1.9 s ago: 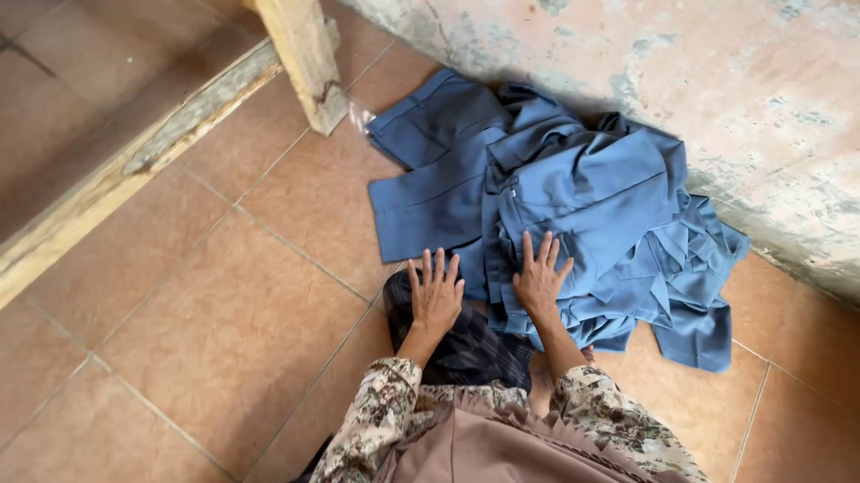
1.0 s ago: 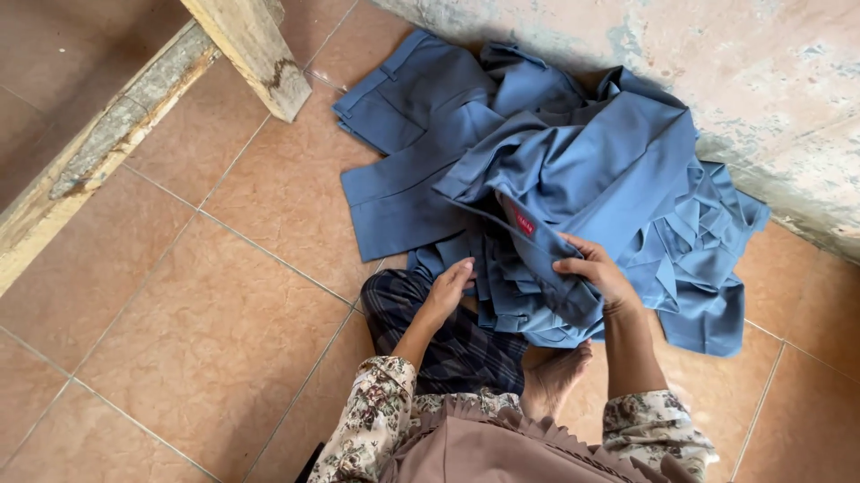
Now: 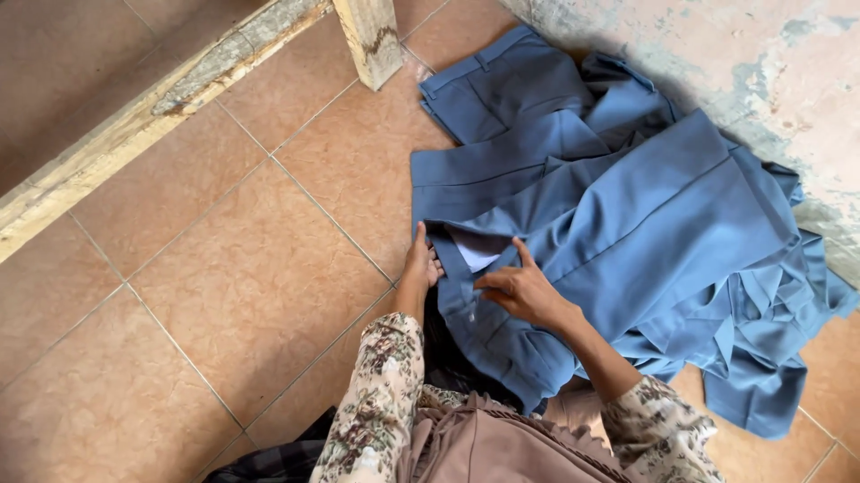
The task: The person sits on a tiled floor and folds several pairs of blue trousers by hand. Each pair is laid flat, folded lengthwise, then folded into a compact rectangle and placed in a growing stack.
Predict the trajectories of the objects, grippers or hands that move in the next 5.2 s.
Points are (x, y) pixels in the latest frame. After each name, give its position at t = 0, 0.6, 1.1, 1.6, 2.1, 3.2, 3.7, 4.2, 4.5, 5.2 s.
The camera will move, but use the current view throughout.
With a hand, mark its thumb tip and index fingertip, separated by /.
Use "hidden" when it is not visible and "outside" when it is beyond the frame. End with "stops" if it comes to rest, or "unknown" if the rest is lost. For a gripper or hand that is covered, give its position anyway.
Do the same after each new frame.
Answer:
blue trousers: (618, 241) (617, 242) (604, 238) (564, 222) (410, 140) (231, 347) (217, 365) (171, 368) (238, 357) (252, 345)
left hand: (422, 220)/(439, 236) (442, 227)/(436, 222) (433, 227)/(418, 203) (358, 217)/(349, 185) (181, 251)/(176, 236) (232, 368)/(266, 370) (183, 405)/(201, 397) (38, 479)/(77, 451) outside (290, 386)/(285, 381)
right hand: (482, 293)/(476, 288) (479, 295)/(467, 293) (433, 209)/(436, 203) (502, 193)/(512, 175) (420, 110)/(409, 114) (266, 373)/(271, 377) (395, 297)/(394, 288) (375, 205)/(358, 202) (405, 283)/(389, 289) (395, 276)/(403, 252)

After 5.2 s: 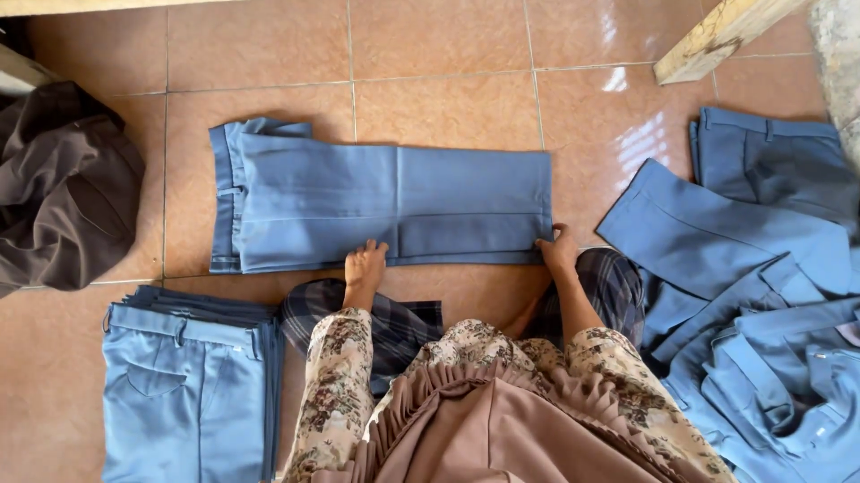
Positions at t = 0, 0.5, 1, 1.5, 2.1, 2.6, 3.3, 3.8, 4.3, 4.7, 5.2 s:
blue trousers: (383, 204) (379, 209) (381, 206) (382, 200) (445, 202) (385, 202) (386, 202) (490, 202) (449, 212) (441, 213) (438, 209)
left hand: (382, 258)/(383, 250) (366, 263)/(365, 261) (368, 264)/(370, 260) (372, 258)/(375, 242) (518, 274)/(542, 247) (380, 214)/(378, 236) (394, 251)/(392, 232) (531, 264)/(522, 242) (379, 232)/(377, 236) (370, 243)/(353, 223) (405, 242)/(389, 222)
right hand: (538, 239)/(557, 226) (540, 245)/(547, 244) (536, 240)/(554, 237) (532, 218)/(540, 209) (642, 182)/(655, 149) (434, 218)/(442, 190) (532, 222)/(535, 215) (579, 195)/(594, 169) (422, 255)/(422, 226) (478, 267)/(481, 247) (430, 251)/(431, 225)

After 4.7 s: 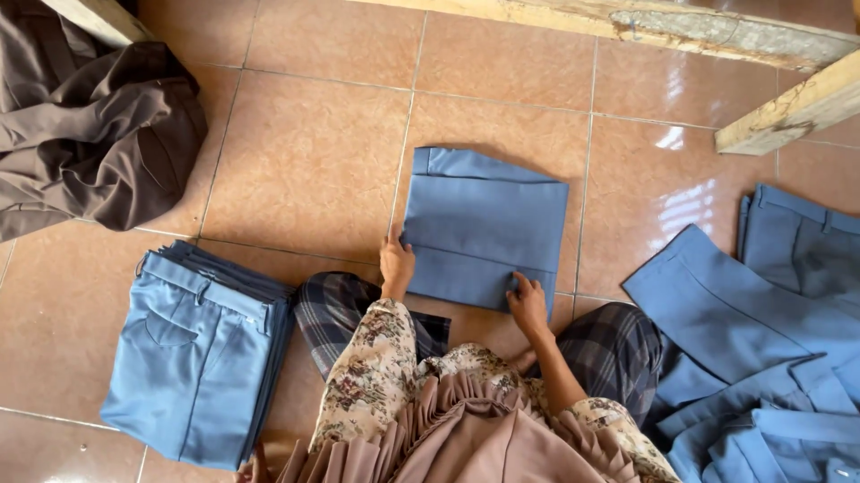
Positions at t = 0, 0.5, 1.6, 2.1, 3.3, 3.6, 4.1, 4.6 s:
blue trousers: (484, 231) (483, 227) (480, 223) (482, 234) (450, 221) (485, 235) (481, 244) (475, 249)
left hand: (408, 246)/(396, 223) (444, 252)/(432, 229) (442, 248)/(433, 224) (442, 250)/(434, 227) (511, 221)/(480, 185) (469, 308)/(458, 336) (452, 303)/(434, 296) (448, 320)/(419, 310)
right hand: (509, 292)/(515, 273) (466, 266)/(474, 241) (531, 201)/(549, 182) (504, 287)/(518, 264) (480, 297)/(452, 290) (483, 292)/(464, 301) (525, 275)/(529, 286) (553, 257)/(573, 272)

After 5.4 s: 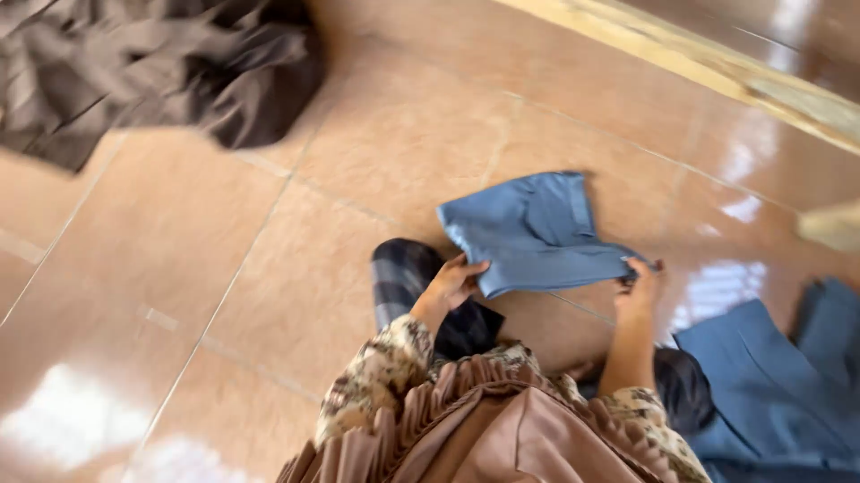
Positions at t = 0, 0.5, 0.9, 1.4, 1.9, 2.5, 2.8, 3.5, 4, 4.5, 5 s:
blue trousers: (531, 235) (238, 228) (247, 311) (252, 282) (386, 259) stops
left hand: (492, 262)/(480, 250) (220, 282)/(202, 263) (285, 378)/(263, 379) (286, 350)/(261, 350) (284, 284)/(249, 280) (401, 222)/(374, 202) (483, 225)/(463, 200) (619, 304)/(621, 272) (738, 466)/(775, 450) (752, 463)/(761, 443) (757, 451)/(752, 440)
right hand: (631, 253)/(660, 256) (366, 143)/(383, 120) (349, 263)/(354, 245) (366, 241)/(368, 227) (334, 252)/(332, 225) (461, 229)/(470, 202) (537, 247)/(557, 225) (662, 338)/(694, 333) outside (799, 472)/(810, 463) outside

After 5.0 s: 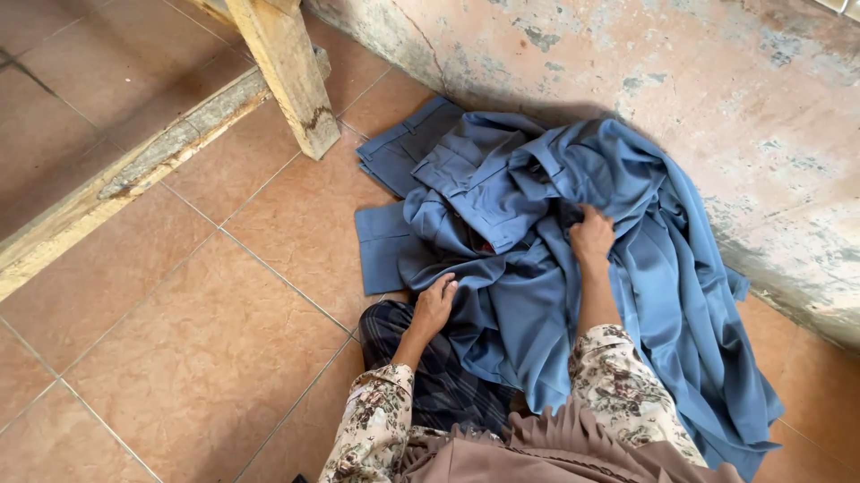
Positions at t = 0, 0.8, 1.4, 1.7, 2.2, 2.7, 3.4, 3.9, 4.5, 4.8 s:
blue trousers: (645, 268) (552, 320) (509, 331) (509, 328) (501, 315) (499, 317) (494, 320) (476, 319) (465, 326) (434, 321)
left hand: (455, 282)/(453, 273) (413, 334)/(428, 297) (378, 359)/(372, 342) (373, 354)/(368, 341) (364, 350)/(361, 338) (377, 353)/(340, 345) (383, 371)/(350, 356) (376, 357)/(357, 345) (356, 298)/(339, 306) (273, 322)/(271, 327)
right hand: (583, 222)/(576, 206) (518, 269)/(506, 253) (412, 419)/(404, 349) (450, 301)/(454, 303) (428, 256)/(433, 242) (424, 287)/(422, 276) (398, 294)/(409, 281) (411, 222)/(401, 214) (381, 326)/(368, 325) (423, 332)/(418, 335)

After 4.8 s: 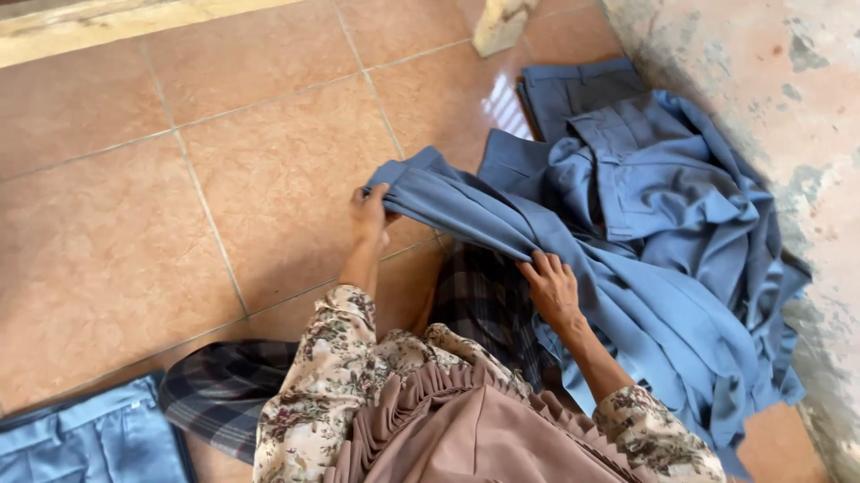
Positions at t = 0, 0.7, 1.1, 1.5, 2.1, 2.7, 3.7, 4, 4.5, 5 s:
blue trousers: (578, 262) (344, 222) (299, 260) (286, 263) (291, 260) (281, 258) (260, 246) (260, 244) (193, 271) (200, 286)
left hand: (388, 183)/(378, 187) (89, 227)/(82, 244) (18, 291)/(24, 310) (15, 308)/(23, 326) outside/(10, 349) (39, 285)/(44, 298) (270, 262)/(294, 279) (219, 282)/(232, 283) (45, 323)/(87, 307) (51, 337)/(87, 324)
right hand: (531, 266)/(521, 266) (399, 194)/(388, 198) (367, 235)/(350, 229) (391, 205)/(390, 208) (352, 285)/(355, 265) (394, 189)/(402, 188) (310, 283)/(316, 282) (354, 267)/(358, 262) (363, 223)/(357, 225) (375, 257)/(365, 253)

